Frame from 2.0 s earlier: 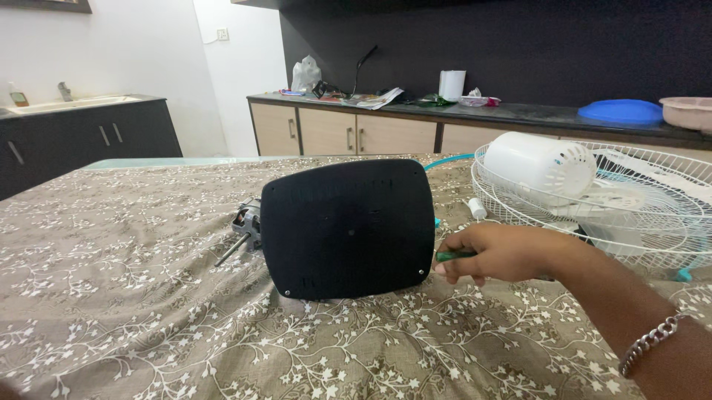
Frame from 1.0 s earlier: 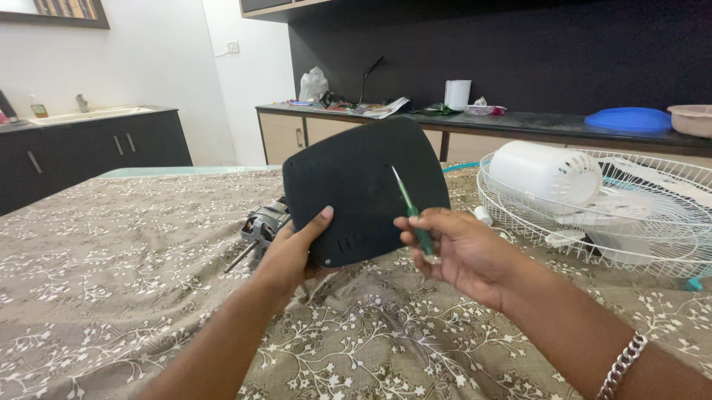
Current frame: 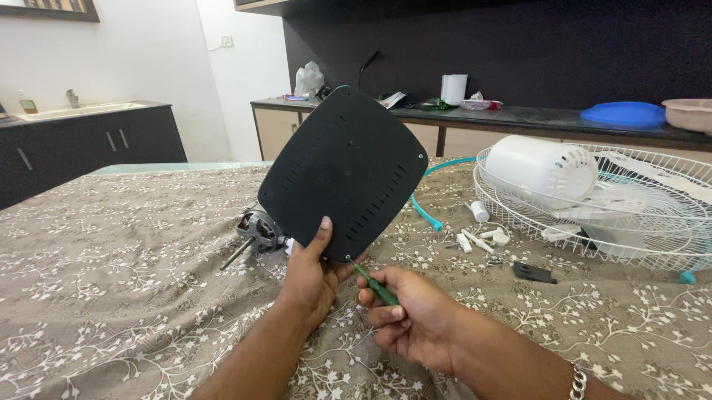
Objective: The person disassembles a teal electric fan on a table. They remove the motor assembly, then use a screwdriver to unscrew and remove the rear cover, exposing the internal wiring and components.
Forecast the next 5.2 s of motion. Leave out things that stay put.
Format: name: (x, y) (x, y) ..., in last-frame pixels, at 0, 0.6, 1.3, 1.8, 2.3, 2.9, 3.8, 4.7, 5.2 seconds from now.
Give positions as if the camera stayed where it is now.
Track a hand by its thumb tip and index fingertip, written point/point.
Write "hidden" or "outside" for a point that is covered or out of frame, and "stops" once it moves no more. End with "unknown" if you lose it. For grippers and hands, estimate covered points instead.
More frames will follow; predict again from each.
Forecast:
green-handled screwdriver: (376, 286) (381, 286) (386, 286) (368, 265) hidden hidden hidden (363, 263) (372, 285)
black plastic cover plate: (344, 174) (348, 177) (355, 177) (365, 179) (361, 181) (360, 179) (355, 177) (352, 175) (337, 172)
teal fan base with motor: (264, 228) (263, 226) (268, 224) (292, 181) (287, 185) (286, 184) (279, 183) (263, 223) (258, 227)
left hand: (323, 219)/(326, 213) (330, 224)/(330, 217) (338, 230)/(329, 220) (347, 231)/(327, 214) (345, 227)/(326, 218) (344, 228)/(326, 216) (340, 227)/(325, 218) (332, 225)/(323, 214) (313, 220)/(321, 218)
right hand: (376, 276)/(367, 286) (373, 269)/(375, 287) (377, 271)/(375, 276) (376, 281)/(385, 288) (369, 270)/(385, 279) (371, 270)/(383, 280) (366, 276)/(375, 283) (368, 269)/(370, 272) (365, 262)/(344, 278)

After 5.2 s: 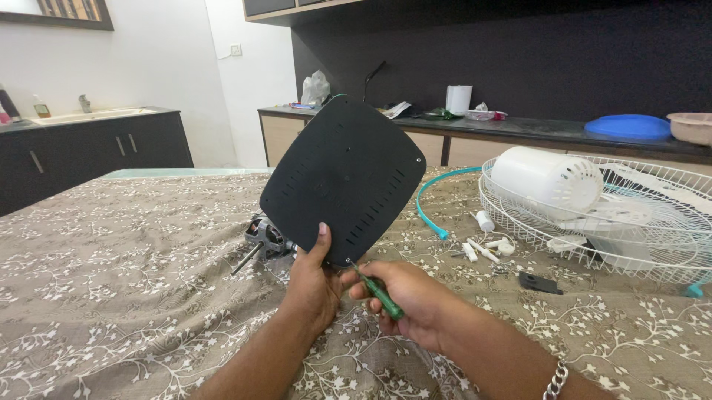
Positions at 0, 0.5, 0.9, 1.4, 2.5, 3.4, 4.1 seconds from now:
green-handled screwdriver: (377, 292) (376, 298) (381, 302) (364, 266) (374, 256) (365, 249) (477, 274)
black plastic cover plate: (344, 180) (350, 182) (355, 181) (359, 182) (358, 181) (361, 188) (358, 215)
teal fan base with motor: (266, 233) (266, 233) (270, 228) (284, 187) (272, 228) stops
small silver screw: (348, 261) (350, 264) (352, 266) (354, 266) (353, 266) (355, 271) (458, 298)
left hand: (319, 227)/(327, 225) (326, 228)/(324, 223) (334, 232)/(320, 220) (341, 233)/(321, 217) (339, 233)/(328, 217) (337, 232)/(330, 224) (312, 239)/(321, 236)
right hand: (371, 269)/(349, 285) (362, 276)/(346, 289) (360, 281)/(354, 291) (365, 274)/(378, 281) (351, 260)/(363, 281) (355, 277)/(363, 266) (457, 299)/(462, 298)

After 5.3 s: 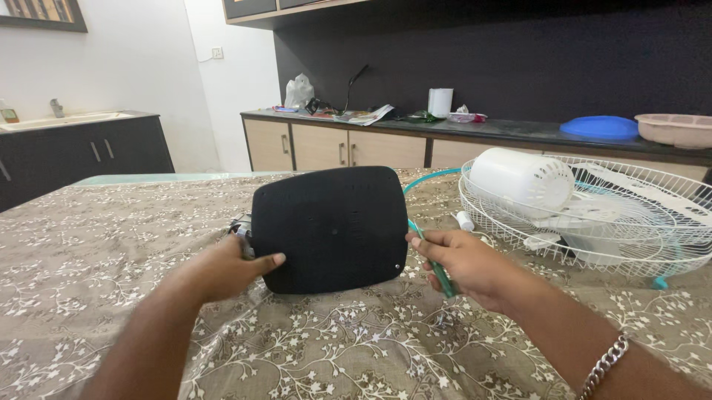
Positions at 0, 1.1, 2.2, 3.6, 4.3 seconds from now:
green-handled screwdriver: (434, 263) (417, 295) (425, 295) (407, 263) (403, 261)
left hand: (288, 256)/(258, 254) (403, 173)/(372, 182) (399, 179)/(355, 185) (396, 169)/(351, 174) (392, 169)/(347, 177)
right hand: (416, 242)/(407, 247) (409, 278)/(390, 281) (410, 275)/(396, 285) (410, 270)/(411, 272) (406, 270)/(412, 257)

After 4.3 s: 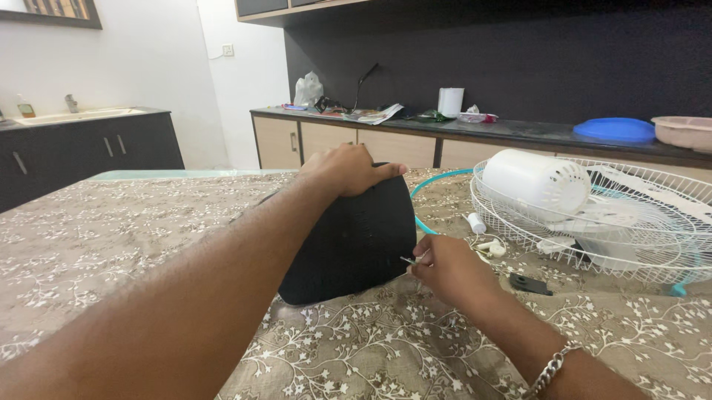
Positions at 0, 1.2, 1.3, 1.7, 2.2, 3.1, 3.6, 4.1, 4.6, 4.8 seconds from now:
green-handled screwdriver: (414, 262) (432, 291) (433, 291) (436, 295) (417, 277) (416, 267) (438, 257) (438, 264) (445, 297) (442, 296)
right hand: (416, 272)/(423, 259) (418, 271)/(402, 286) (421, 271)/(408, 284) (422, 275)/(406, 287) (415, 275)/(408, 288) (420, 275)/(418, 267) (420, 272)/(434, 276) (426, 277)/(432, 274) (424, 272)/(417, 285) (425, 278)/(421, 291)

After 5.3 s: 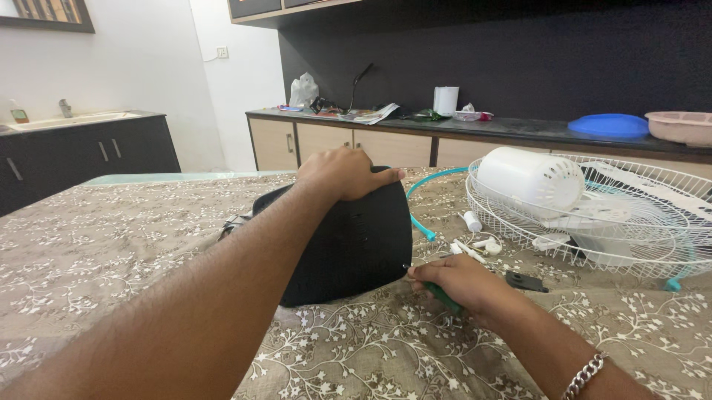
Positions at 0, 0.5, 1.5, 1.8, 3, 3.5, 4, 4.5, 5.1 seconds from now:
green-handled screwdriver: (436, 291) (434, 290) (413, 262) (435, 294) (416, 269) (422, 256) (416, 253) stops
right hand: (414, 273)/(414, 287) (419, 276)/(417, 291) (414, 269)/(420, 267) (424, 270)/(415, 286) (415, 276)/(419, 280) (399, 269)/(426, 284) (402, 270)/(414, 271) (403, 263)/(408, 277) (401, 261)/(417, 285)

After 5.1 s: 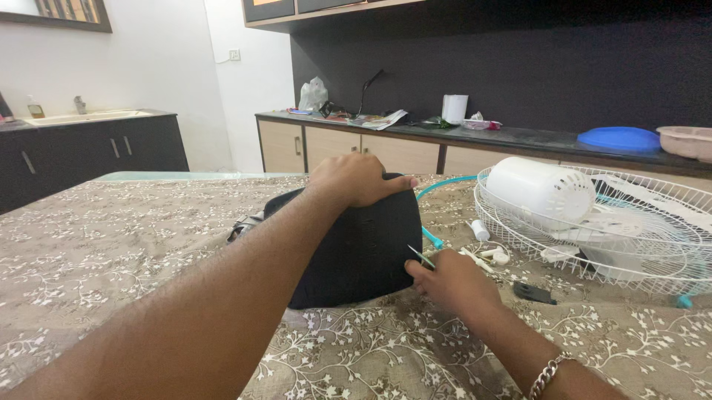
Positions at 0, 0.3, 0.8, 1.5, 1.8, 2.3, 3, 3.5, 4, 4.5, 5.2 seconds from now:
green-handled screwdriver: (423, 258) (425, 262) (425, 260) (422, 260) (423, 259) (418, 261) (483, 297) (449, 222) (449, 215) (457, 230) (516, 313)
black plastic cover plate: (349, 240) (350, 240) (349, 240) (350, 239) (350, 240) (350, 241) (351, 238) (346, 238) (355, 238) (359, 247) (358, 345)
small silver screw: (411, 272) (411, 272) (411, 271) (411, 274) (411, 275) (412, 277) (463, 327) hidden hidden hidden hidden
left hand: (416, 181)/(369, 187) (417, 182)/(371, 183) (418, 181)/(370, 183) (418, 181)/(370, 183) (418, 181)/(371, 182) (418, 182)/(371, 184) (408, 182)/(391, 173) (310, 160)/(286, 144) (296, 222)/(272, 225) (308, 241)/(284, 229) (281, 394)/(315, 361)
right hand: (411, 269)/(425, 293) (412, 279)/(420, 290) (410, 272)/(417, 287) (410, 279)/(424, 286) (408, 282)/(430, 291) (415, 286)/(425, 280) (473, 329)/(463, 319) (417, 250)/(428, 228) (408, 230)/(430, 233) (410, 242)/(425, 229) (505, 331)/(500, 299)

